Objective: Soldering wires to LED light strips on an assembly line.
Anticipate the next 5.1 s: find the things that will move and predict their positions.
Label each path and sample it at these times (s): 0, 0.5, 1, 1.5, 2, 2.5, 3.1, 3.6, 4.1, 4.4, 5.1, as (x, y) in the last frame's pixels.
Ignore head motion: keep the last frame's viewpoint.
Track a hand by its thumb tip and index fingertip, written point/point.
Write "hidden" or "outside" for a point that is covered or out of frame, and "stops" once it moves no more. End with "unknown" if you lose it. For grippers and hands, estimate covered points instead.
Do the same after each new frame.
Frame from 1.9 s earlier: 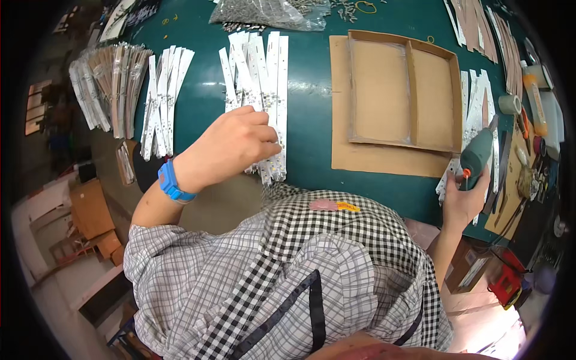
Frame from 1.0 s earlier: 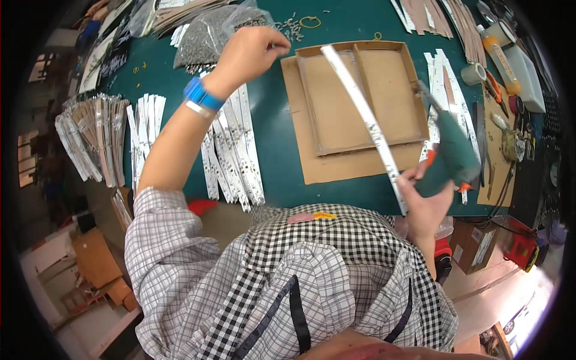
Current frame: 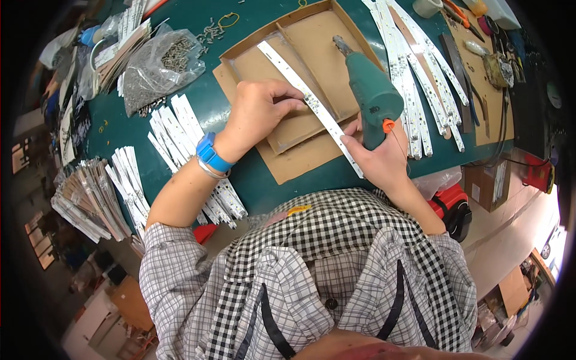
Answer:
green soldering gun: (373, 90) (370, 90) (419, 97) (406, 113) (411, 110) (416, 108) (443, 100) (463, 94) (409, 87) (413, 86) (407, 75)
white LED strip: (314, 103) (314, 105) (318, 106) (320, 106) (320, 106) (320, 105) (320, 105) (319, 104) (303, 102) (287, 107) (188, 169)
small electronic component with wire leads: (303, 101) (304, 99) (307, 101) (307, 100) (307, 101) (306, 100) (305, 99) (301, 97) (292, 105) (274, 107) hidden
left hand: (298, 104)/(297, 96) (298, 101)/(296, 94) (303, 102)/(299, 96) (301, 101)/(298, 97) (301, 101)/(298, 96) (301, 101)/(297, 95) (301, 101)/(298, 92) (333, 162)/(355, 149) (337, 152)/(351, 138) (317, 168)/(330, 156) (204, 203)/(212, 200)
right hand: (346, 137)/(360, 108) (348, 133)/(359, 108) (383, 142)/(392, 111) (391, 166)/(393, 134) (397, 163)/(395, 134) (400, 162)/(396, 127) (428, 157)/(420, 109) (423, 117)/(442, 104) (397, 118)/(425, 88) (405, 110)/(428, 82) (406, 105)/(423, 75)

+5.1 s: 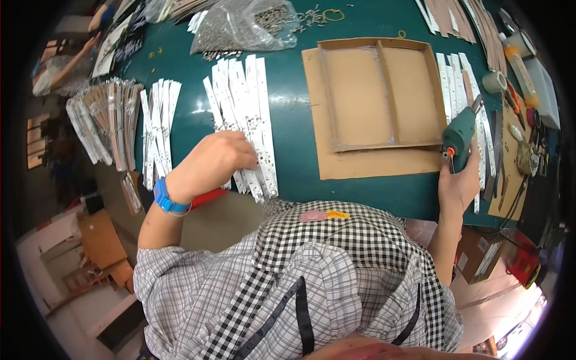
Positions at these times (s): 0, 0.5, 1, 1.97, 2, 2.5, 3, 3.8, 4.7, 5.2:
green soldering gun: (459, 133) (452, 131) (468, 159) (443, 145) (444, 146) (425, 140) (426, 138) (425, 136) (457, 166) (459, 163)
white LED strip: hidden hidden (413, 128) (385, 127) (385, 127) (385, 128) stops
left hand: (242, 166)/(252, 166) (302, 47)/(306, 40) (317, 27)/(313, 21) (332, 21)/(332, 18) (335, 22)/(337, 19) (372, 117)/(372, 110) (372, 114)/(373, 108) (369, 114)/(375, 110) (373, 117)/(373, 112) (373, 117)/(374, 112)
right hand: (449, 157)/(472, 139) (445, 157)/(467, 138) (421, 174)/(439, 166) (405, 167)/(428, 150) (406, 168)/(428, 151) (397, 167)/(423, 140) (396, 169)/(419, 142) (397, 168)/(417, 144) (433, 201)/(438, 175) (435, 196)/(439, 175)

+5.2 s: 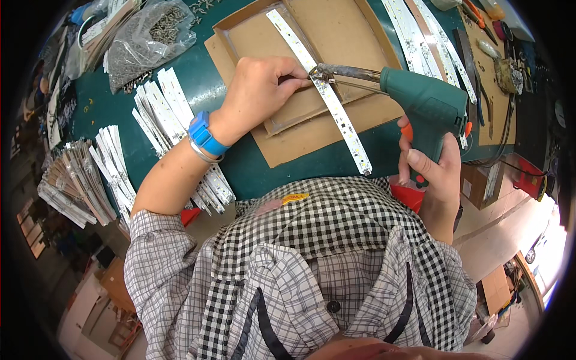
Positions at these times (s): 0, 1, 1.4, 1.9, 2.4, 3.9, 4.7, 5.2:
green soldering gun: (425, 102) (501, 119) (445, 78) (456, 81) (448, 80) (377, 82) (387, 86) (383, 83)
white LED strip: (325, 89) (326, 91) (320, 84) (180, 135) (181, 150) hidden hidden hidden
left hand: (304, 80)/(302, 74) (286, 89)/(296, 69) (335, 141)/(358, 130) (203, 174)/(213, 163) (193, 180)/(204, 168) (235, 6)/(233, 5) (286, 65)/(288, 64) (293, 74)/(295, 72)
right hand: (405, 152)/(404, 122) (465, 149)/(473, 102) (430, 103)/(458, 86) (430, 104)/(448, 96) (428, 102)/(446, 89) (348, 124)/(366, 96) (351, 124)/(367, 111) (350, 124)/(364, 113)

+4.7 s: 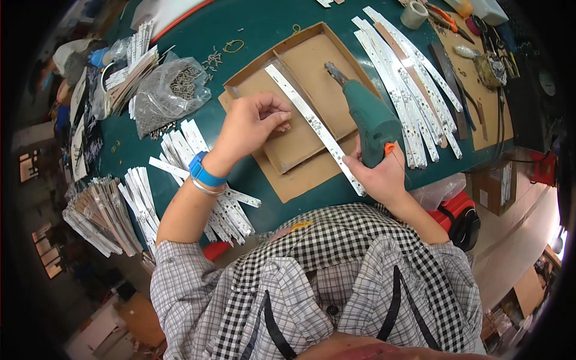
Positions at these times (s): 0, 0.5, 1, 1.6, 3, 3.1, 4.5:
green soldering gun: (372, 117) (367, 116) (367, 115) (408, 130) (457, 109) (462, 107) (419, 93)
white LED strip: (318, 127) (317, 128) (316, 129) (322, 126) (322, 128) (322, 128) (232, 160)
left hand: (286, 114)/(287, 112) (293, 120)/(295, 118) (297, 121)/(299, 117) (303, 122)/(301, 118) (300, 124)/(299, 116) (299, 124)/(297, 115) (253, 202)/(253, 202)
right hand: (346, 157)/(358, 143) (345, 157)/(355, 145) (344, 158)/(354, 141) (392, 179)/(391, 145) (434, 162)/(429, 113) (436, 160)/(433, 111) (413, 129)/(430, 100)

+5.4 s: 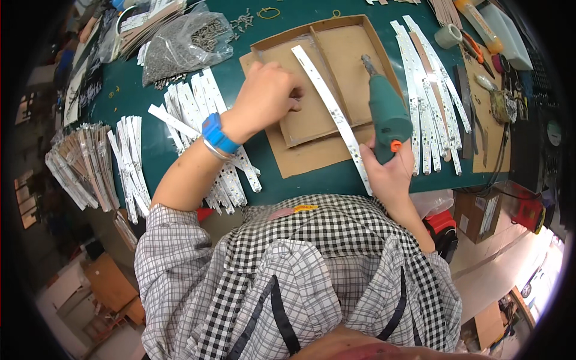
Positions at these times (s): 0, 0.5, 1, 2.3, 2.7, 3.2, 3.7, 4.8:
green soldering gun: (389, 112) (383, 111) (379, 104) (398, 101) (397, 94) (394, 106) (393, 94) (378, 117)
small electronic component with wire leads: hidden (325, 103) (326, 105) (351, 126) (346, 132) (328, 109) (352, 133) (324, 104)
left hand: (295, 103)/(295, 95) (319, 103)/(319, 98) (320, 101)/(321, 102) (352, 122)/(354, 119) (336, 133)/(338, 126) (320, 112)/(324, 106) (342, 137)/(356, 128) (313, 104)/(319, 98)
right hand: (364, 147)/(380, 122) (359, 145)/(377, 114) (359, 141)/(371, 116) (355, 132)/(368, 121) (358, 129)/(364, 120) (359, 138)/(369, 124) (355, 135)/(363, 119) (353, 147)/(364, 121)

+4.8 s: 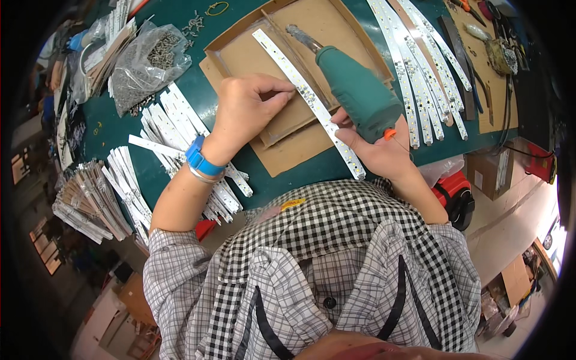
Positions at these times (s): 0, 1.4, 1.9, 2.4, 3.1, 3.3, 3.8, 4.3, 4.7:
green soldering gun: (358, 92) (418, 106) (415, 105) (473, 101) (424, 69) (412, 70) (422, 70) (467, 81) (429, 78)
white LED strip: (313, 101) (318, 100) (318, 99) (320, 99) (303, 86) (294, 90) (211, 129) (217, 135) (223, 144)
white LED strip: hidden hidden hidden hidden hidden hidden hidden (404, 69) (343, 82)
left hand: (283, 93)/(288, 85) (290, 93)/(292, 87) (289, 92)/(292, 88) (290, 92)/(292, 86) (338, 145)/(344, 135) (332, 144)/(332, 138) (232, 172)/(243, 160) (232, 173)/(245, 164) (192, 49)/(192, 46)
right hand: (335, 132)/(342, 99) (397, 157)/(399, 120) (395, 157)/(397, 126) (444, 151)/(441, 95) (414, 103)/(437, 75) (407, 100)/(429, 70) (413, 101)/(433, 71) (423, 111)/(441, 85) (378, 126)/(398, 79)

